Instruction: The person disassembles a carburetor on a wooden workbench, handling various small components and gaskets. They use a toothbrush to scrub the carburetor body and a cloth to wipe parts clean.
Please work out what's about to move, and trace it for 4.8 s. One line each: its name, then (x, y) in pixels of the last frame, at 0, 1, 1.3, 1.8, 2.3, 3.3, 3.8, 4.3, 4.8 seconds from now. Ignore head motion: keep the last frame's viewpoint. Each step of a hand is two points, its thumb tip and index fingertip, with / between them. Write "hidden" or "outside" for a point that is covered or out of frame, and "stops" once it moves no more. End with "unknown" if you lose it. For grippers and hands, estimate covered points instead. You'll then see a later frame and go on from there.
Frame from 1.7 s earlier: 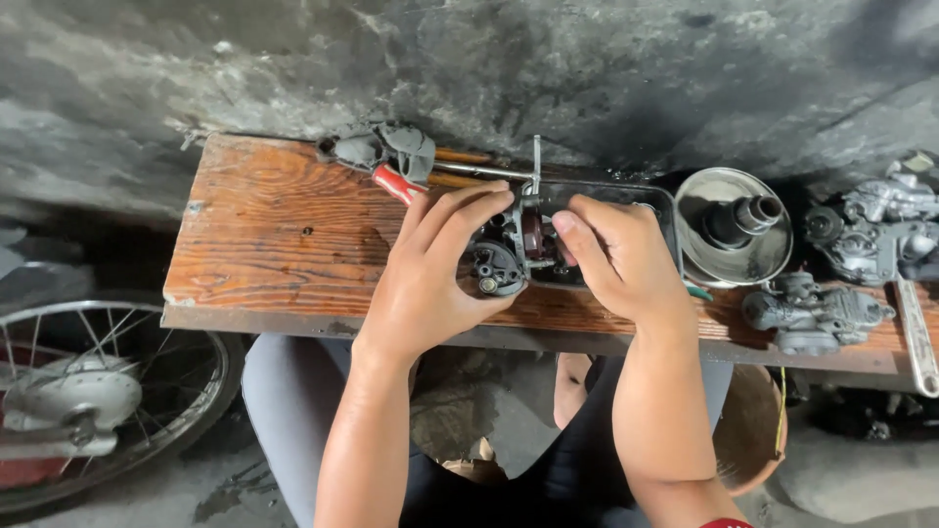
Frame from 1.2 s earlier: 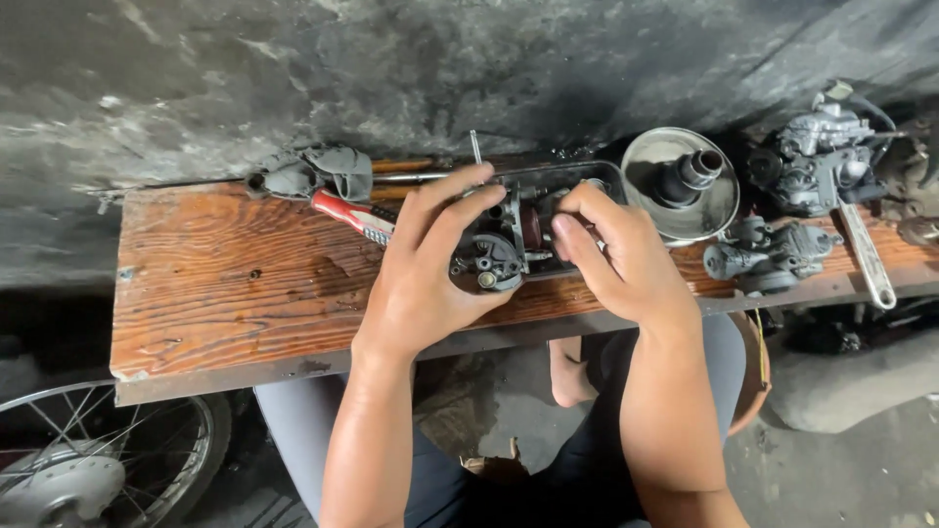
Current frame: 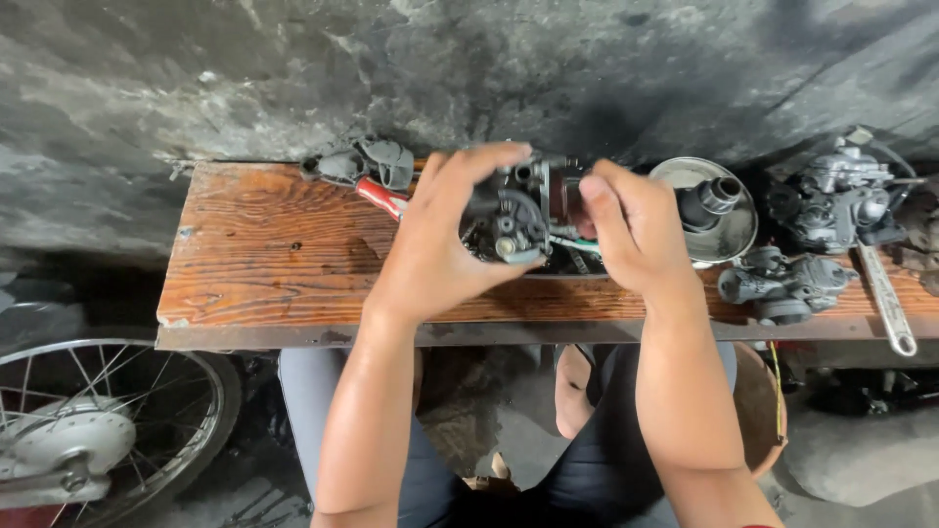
carburetor body with brown floats: (521, 210) (543, 195) (539, 197) (510, 201) (505, 207) (506, 210) (381, 158) (306, 183) (351, 211)
left hand: (530, 261)/(520, 154) (546, 240)/(554, 148) (544, 239)/(543, 146) (505, 242)/(514, 154) (505, 242)/(508, 158) (512, 250)/(473, 133) (414, 203)/(342, 117) (351, 218)/(275, 161) (392, 248)/(319, 189)
right hand: (586, 184)/(591, 218) (603, 179)/(599, 204) (598, 179)/(598, 213) (570, 188)/(563, 207) (563, 191)/(557, 209) (560, 191)/(553, 205) (530, 220)/(532, 171) (510, 218)/(506, 183) (533, 203)/(528, 177)

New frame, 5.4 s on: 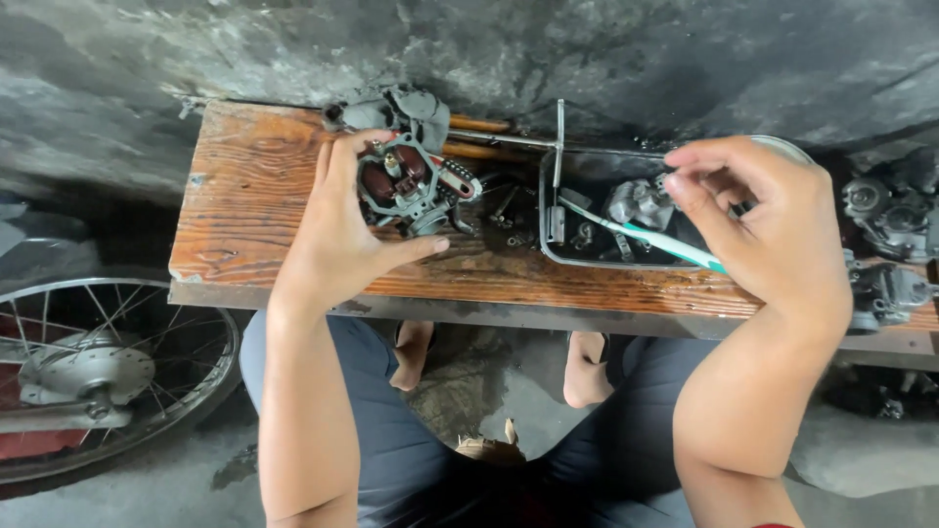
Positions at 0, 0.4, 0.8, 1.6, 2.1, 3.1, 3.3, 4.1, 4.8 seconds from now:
carburetor body with brown floats: (401, 186) (437, 184) stops
green and white toothbrush: (648, 238) (665, 233) (699, 231) (738, 229) (773, 238) (786, 202) (811, 180) (807, 137) (804, 116)
gray metal carburetor float bowl: (641, 202) (641, 202) (641, 202) (676, 194) (661, 150) (646, 182) (647, 183) (653, 188) (657, 190)
left hand: (438, 244)/(388, 134) (476, 190)/(466, 183) (659, 231)/(654, 203) (681, 193)/(687, 192) (663, 142)/(670, 134) (662, 175)/(662, 167) (664, 173)/(662, 161) (672, 183)/(666, 173) (673, 248)/(678, 139)
right hand: (675, 191)/(676, 166) (696, 255)/(699, 228) (721, 251)/(715, 230) (721, 247)/(713, 222) (797, 269)/(783, 235) (801, 226)/(786, 203) (810, 215)/(805, 192) (768, 176)/(766, 170) (734, 167)/(730, 165)

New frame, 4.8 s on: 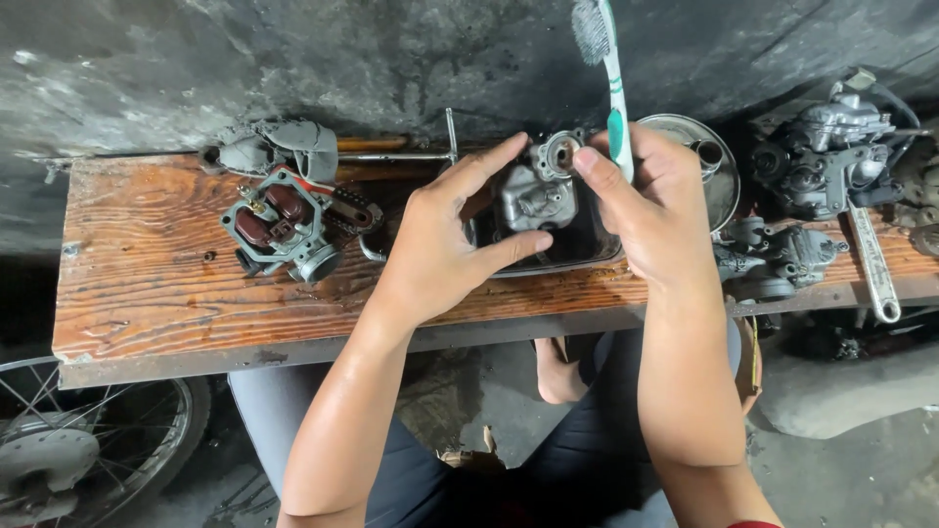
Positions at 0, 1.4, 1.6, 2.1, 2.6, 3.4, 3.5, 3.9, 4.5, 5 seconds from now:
green and white toothbrush: (616, 106) (621, 188) (598, 172) (584, 198) (583, 194) (600, 202) (576, 229) (601, 214) (644, 198) (618, 240)
gray metal carburetor float bowl: (538, 186) (522, 176) (514, 185) (514, 177) (515, 185) (511, 200) (523, 185) (520, 196) (544, 174) (534, 174)
left hand: (543, 251)/(524, 140) (522, 223)/(503, 162) (525, 225)/(509, 175) (519, 223)/(509, 173) (523, 223)/(512, 179) (530, 218)/(513, 169) (532, 219)/(513, 169) (536, 216)/(515, 170) (560, 216)/(533, 202) (539, 209)/(523, 219)
right hand: (588, 159)/(587, 156) (637, 210)/(639, 175) (609, 193)/(613, 164) (597, 209)/(598, 179) (596, 210)/(598, 179) (606, 218)/(607, 206) (594, 238)/(595, 225) (610, 226)/(616, 215) (650, 218)/(650, 208) (632, 265)/(624, 241)

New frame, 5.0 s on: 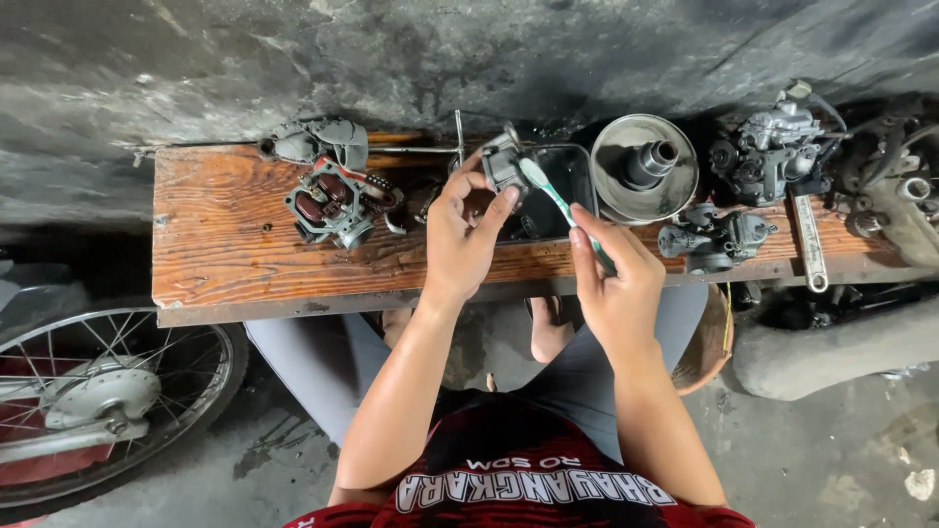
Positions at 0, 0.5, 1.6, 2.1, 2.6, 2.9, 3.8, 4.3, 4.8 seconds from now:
green and white toothbrush: (566, 213) (554, 201) (586, 143) (558, 153) (556, 155) (537, 153) (581, 151) (575, 141) (562, 174)
gray metal carburetor float bowl: (503, 163) (494, 150) (479, 169) (484, 171) (483, 163) (488, 167) (475, 152) (482, 160) (472, 148)
left hand: (508, 190)/(498, 199) (508, 185)/(495, 195) (471, 199)/(455, 198) (473, 197)/(460, 197) (471, 191)/(457, 193) (479, 195)/(464, 200) (465, 185)/(456, 192) (465, 181)/(467, 177) (466, 179)/(460, 160)
right hand: (577, 231)/(570, 213) (565, 219)/(560, 202) (592, 148)/(580, 142) (562, 158)/(557, 148) (563, 157)/(556, 146) (550, 157)/(541, 143) (585, 152)/(575, 148) (582, 148)/(571, 142) (569, 177)/(570, 177)

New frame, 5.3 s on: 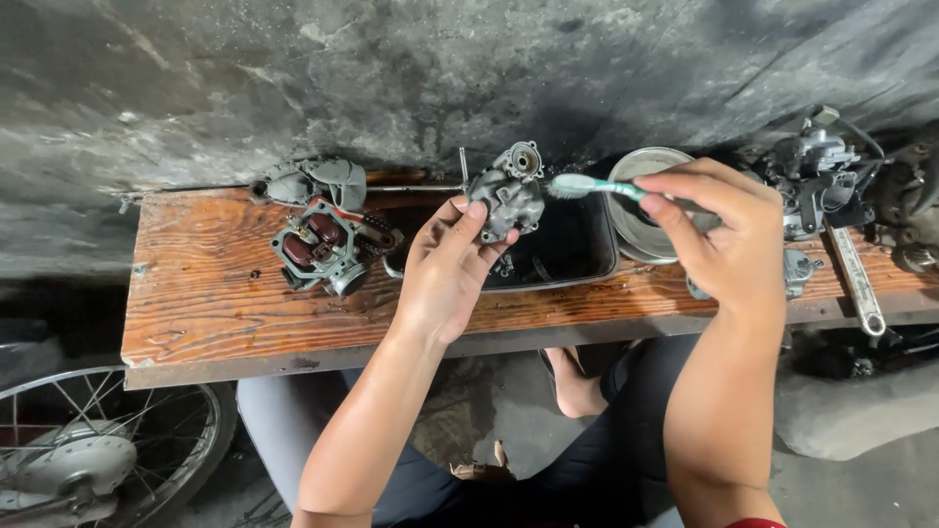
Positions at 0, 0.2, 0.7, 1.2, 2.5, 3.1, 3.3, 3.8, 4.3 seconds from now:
green and white toothbrush: (631, 189) (586, 205) (572, 217) (554, 227) (548, 215) (531, 261) (530, 256) (602, 189) (597, 194)
gray metal carburetor float bowl: (506, 195) (506, 201) (505, 198) (501, 182) (477, 185) (481, 184) (479, 181) (489, 191) (505, 200)
left hand: (474, 211)/(472, 215) (481, 209)/(477, 222) (475, 204)/(473, 224) (466, 200)/(474, 215) (454, 212)/(475, 190) (456, 207)/(474, 205) (451, 204)/(470, 200) (451, 198)/(483, 191) (486, 208)/(490, 205)
right hand: (639, 205)/(639, 181) (595, 207)/(591, 200) (581, 217)/(576, 211) (565, 224)/(561, 219) (563, 226)/(561, 221) (531, 268)/(542, 259) (530, 262)/(543, 252) (601, 201)/(600, 190) (600, 200)/(593, 194)

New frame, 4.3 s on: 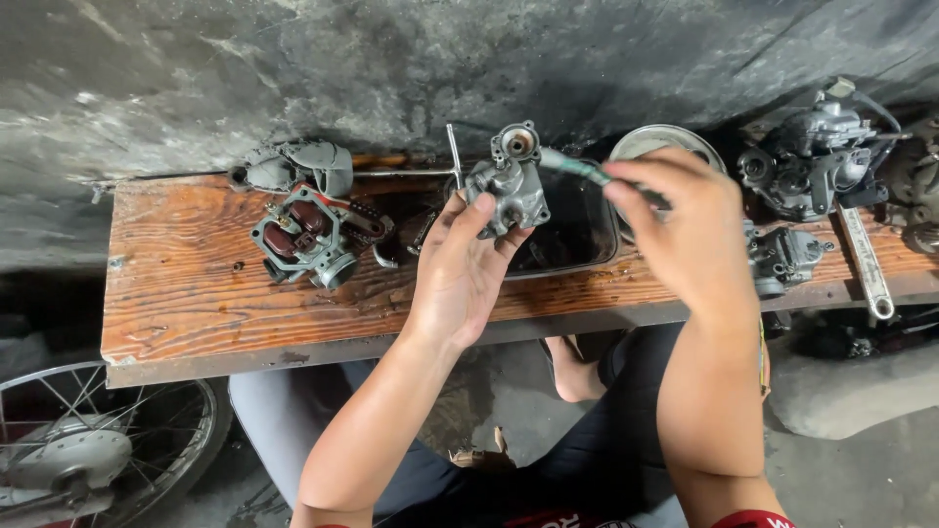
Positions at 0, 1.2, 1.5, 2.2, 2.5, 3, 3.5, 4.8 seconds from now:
green and white toothbrush: (605, 177) (586, 185) (593, 177) (600, 199) (575, 205) (592, 219) (630, 176) (623, 183)
left hand: (486, 192)/(490, 189) (483, 211)/(494, 186) (484, 212)/(493, 187) (486, 199)/(499, 182) (485, 199)/(499, 182) (486, 197)/(490, 160) (484, 199)/(494, 162) (520, 220)/(506, 155)
right hand: (607, 184)/(600, 177) (599, 194)/(600, 172) (604, 192)/(604, 169) (598, 223)/(602, 199) (581, 228)/(587, 209) (598, 233)/(595, 212) (641, 188)/(639, 168) (621, 203)/(622, 181)

